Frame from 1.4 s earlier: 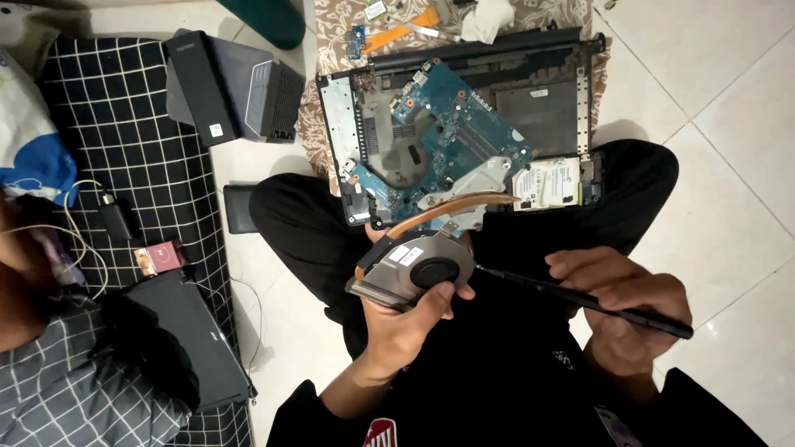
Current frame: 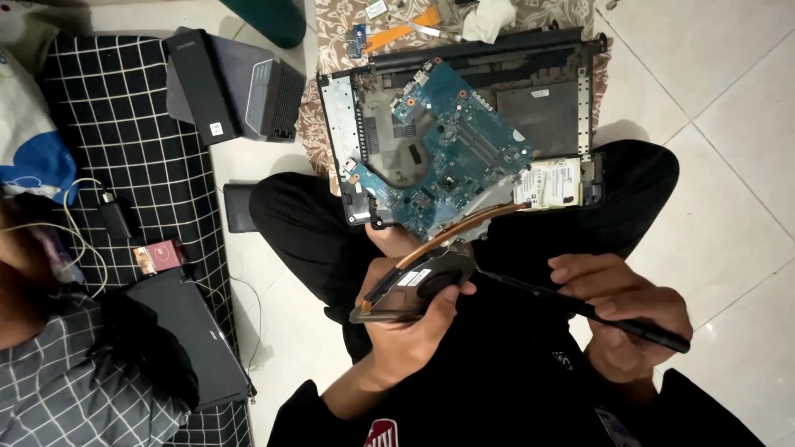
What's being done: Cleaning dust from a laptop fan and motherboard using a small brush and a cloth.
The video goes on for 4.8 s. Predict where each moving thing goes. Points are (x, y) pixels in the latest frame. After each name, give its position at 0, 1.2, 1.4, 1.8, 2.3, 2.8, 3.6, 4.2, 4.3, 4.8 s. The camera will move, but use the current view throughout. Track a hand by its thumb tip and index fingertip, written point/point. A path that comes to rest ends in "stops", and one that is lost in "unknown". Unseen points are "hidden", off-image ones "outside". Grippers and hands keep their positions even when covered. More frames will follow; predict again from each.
laptop cooling fan with copper heat pipe: (425, 273) (430, 282) (426, 276) (425, 274) (427, 279) (438, 258) (435, 231) (441, 232) (443, 234) (445, 238)
black precision screwdriver: (586, 310) (586, 309) (584, 307) (583, 305) (580, 287) (583, 284) (565, 280) (567, 282) (570, 283) (567, 290)
left hand: (453, 293)/(425, 264) (461, 293)/(454, 261) (460, 293)/(449, 254) (459, 288)/(457, 273) (468, 297)/(462, 273) (459, 302)/(426, 246) (429, 267)/(422, 222) (445, 276)/(450, 229) (448, 281)/(449, 229) (456, 286)/(466, 247)
right hand: (600, 329)/(602, 310) (599, 326)/(599, 309) (599, 323)/(599, 305) (601, 322)/(601, 303) (617, 304)/(603, 280) (627, 295)/(612, 276) (609, 285)/(595, 271) (589, 290)/(588, 275) (594, 295)/(589, 276) (591, 299)/(586, 280)

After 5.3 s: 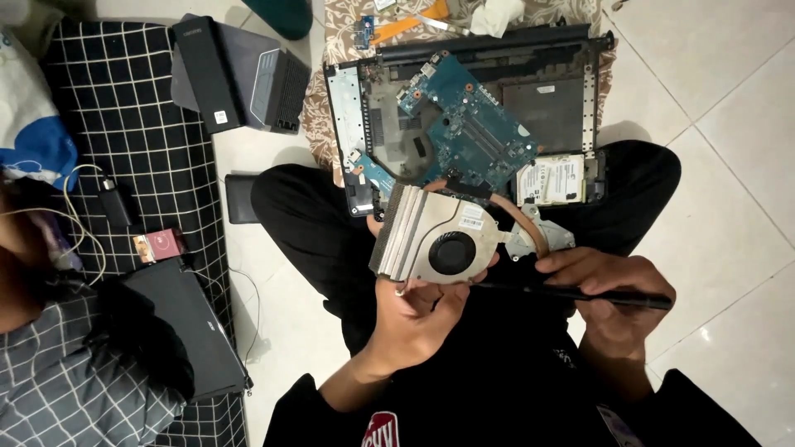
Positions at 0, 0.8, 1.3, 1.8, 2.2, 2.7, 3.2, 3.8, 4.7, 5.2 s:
laptop cooling fan with copper heat pipe: (452, 237) (451, 239) (450, 239) (459, 250) (462, 257) (462, 262) (459, 261) (460, 269) (464, 231) (460, 229)
black precision screwdriver: (574, 293) (573, 298) (577, 307) (590, 308) (594, 312) (598, 322) (599, 332) (594, 327) (579, 296) (580, 301)
left hand: (465, 292)/(466, 235) (468, 290)/(462, 234) (463, 288)/(453, 227) (474, 290)/(453, 211) (472, 297)/(454, 217) (470, 301)/(458, 225) (475, 305)/(476, 278) (470, 298)/(455, 231) (471, 274)/(467, 208) (455, 277)/(463, 244)
right hand: (593, 304)/(593, 284) (586, 306)/(588, 291) (585, 316)/(592, 302) (603, 321)/(606, 304) (610, 323)/(613, 308) (667, 350)/(612, 320) (673, 363)/(614, 330) (608, 342)/(612, 324) (587, 306)/(603, 296) (593, 311)/(602, 299)

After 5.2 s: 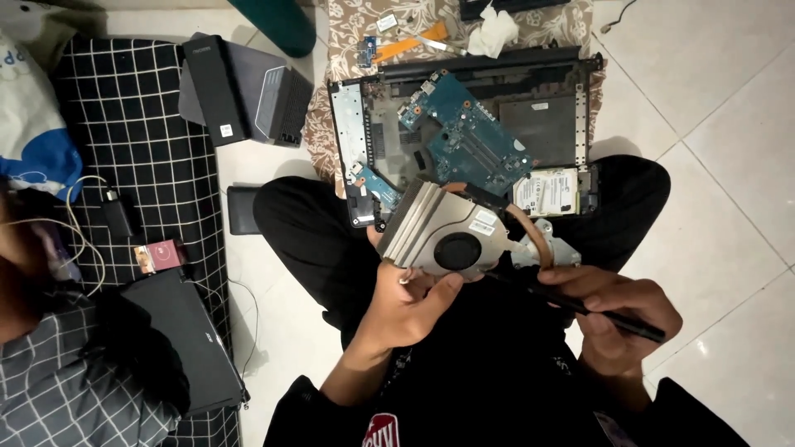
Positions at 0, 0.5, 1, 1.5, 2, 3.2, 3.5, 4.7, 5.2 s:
laptop cooling fan with copper heat pipe: (460, 235) (430, 229) (422, 241) (425, 242) (427, 243) (441, 229) (430, 224) (433, 209) (418, 215)
black precision screwdriver: (576, 304) (559, 308) (550, 309) (545, 307) (544, 307) (545, 299) (535, 288) (543, 278) (536, 276)
left hand: (455, 281)/(462, 249) (448, 262)/(410, 196) (441, 268)/(407, 216) (444, 270)/(416, 218) (446, 271)/(418, 219) (451, 260)/(423, 208) (445, 252)/(412, 202) (449, 247)/(452, 224) (441, 244)/(401, 191)
right hand: (589, 314)/(597, 302) (565, 315)/(567, 308) (544, 321)/(554, 311) (540, 317)/(548, 306) (539, 316)/(547, 306) (539, 312)/(547, 296) (532, 302)/(538, 284) (545, 297)/(548, 276) (545, 291)/(550, 276)

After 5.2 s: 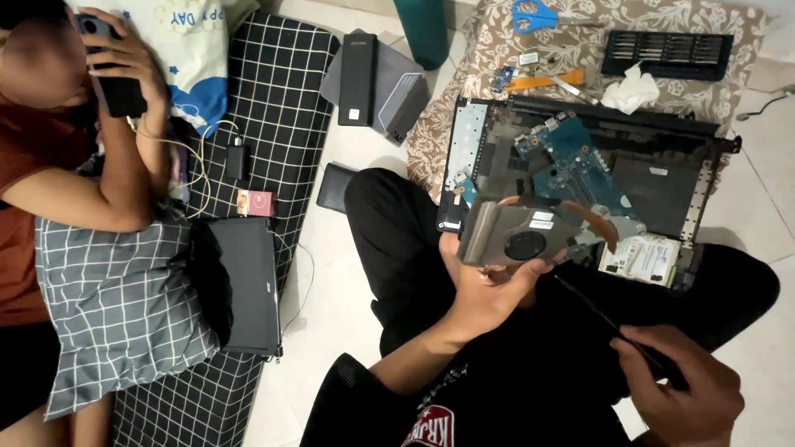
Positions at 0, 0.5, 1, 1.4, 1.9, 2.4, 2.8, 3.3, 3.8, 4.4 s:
laptop cooling fan with copper heat pipe: (527, 232) (520, 238) (523, 243) (523, 244) (526, 264) (530, 255) (521, 251) (520, 249) (515, 251) (486, 236)
black precision screwdriver: (617, 330) (606, 332) (610, 337) (613, 339) (606, 333) (596, 314) (591, 307) (587, 304) (579, 301) (556, 291)
left hand: (540, 265)/(517, 206) (530, 273)/(507, 209) (539, 276)/(517, 213) (540, 278)/(516, 215) (540, 278)/(541, 255) (538, 269)/(551, 236) (529, 263)/(543, 234) (529, 261)/(540, 230) (523, 259)/(533, 226) (502, 246)/(507, 229)
right hand: (623, 349)/(634, 335) (607, 344)/(615, 327) (605, 346)/(613, 327) (606, 348)/(616, 332) (602, 347)/(612, 327) (591, 328)/(605, 314) (589, 319)/(609, 315) (587, 320)/(606, 310) (579, 315)/(593, 303) (553, 308)/(564, 293)

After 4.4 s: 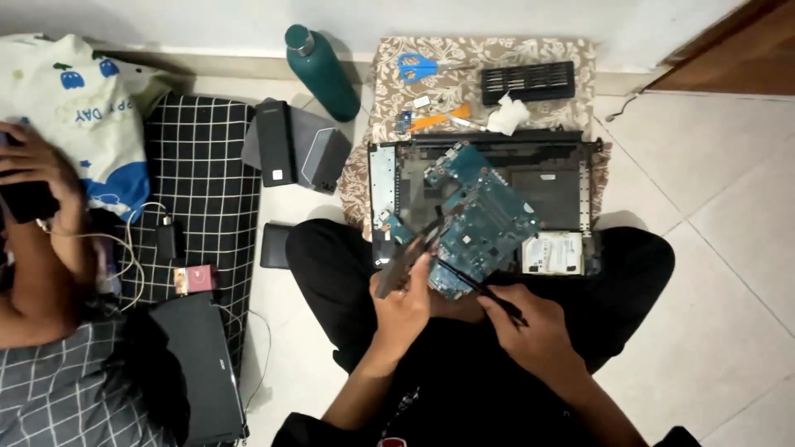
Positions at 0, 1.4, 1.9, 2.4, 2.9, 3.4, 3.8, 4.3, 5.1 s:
laptop cooling fan with copper heat pipe: (410, 255) (436, 244) (434, 260) (433, 267) (429, 268) (429, 276) (418, 268) (412, 266) (411, 259)
black precision screwdriver: (484, 292) (529, 314) (522, 313) (519, 315) (493, 302) (478, 295) (480, 301) (476, 295) (473, 287)
left hand: (425, 261)/(426, 245) (455, 275)/(439, 233) (451, 288)/(432, 248) (448, 289)/(429, 255) (435, 280)/(448, 264) (437, 285)/(439, 246) (440, 279)/(437, 254) (417, 281)/(433, 258) (428, 265)/(441, 263)
right hand: (485, 307)/(492, 291) (522, 328)/(521, 304) (521, 328)/(520, 302) (517, 327)/(517, 304) (496, 317)/(500, 297) (489, 299)/(484, 304) (485, 311)/(491, 295) (487, 304)/(482, 303) (482, 297)/(481, 295)

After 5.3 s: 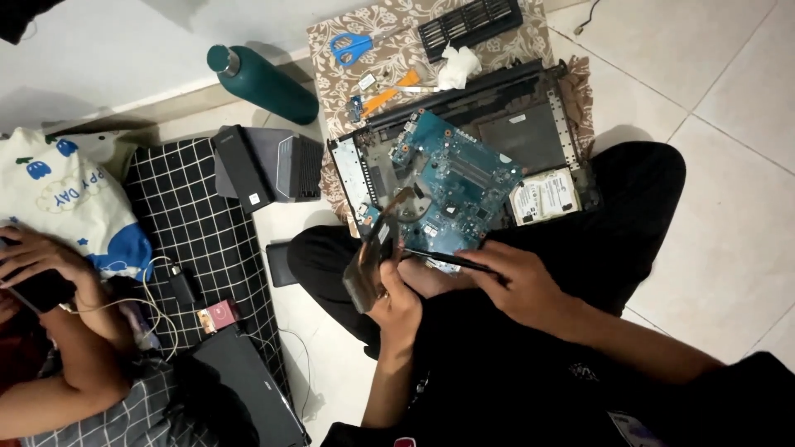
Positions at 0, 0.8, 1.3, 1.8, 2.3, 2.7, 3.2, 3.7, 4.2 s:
laptop cooling fan with copper heat pipe: (376, 251) (405, 253) (408, 254) (412, 249) (416, 240) (423, 242) (447, 256) stops
black precision screwdriver: (460, 262) (477, 267) (474, 271) (477, 266) (478, 262) (572, 225) (543, 254) (526, 245) (532, 240)
left hand: (394, 257)/(399, 246) (428, 252)/(427, 251) (423, 256)/(425, 239) (424, 250)/(426, 220) (426, 241)/(432, 221) (408, 251)/(401, 268) (432, 272)/(446, 221) (432, 258)/(443, 249) (460, 297)/(462, 249)
right hand: (466, 269)/(453, 249) (494, 270)/(466, 267) (478, 282)/(468, 257) (487, 264)/(475, 281) (485, 254)/(506, 277) (561, 246)/(535, 229) (514, 283)/(512, 290) (507, 276)/(504, 288) (514, 272)/(508, 281)

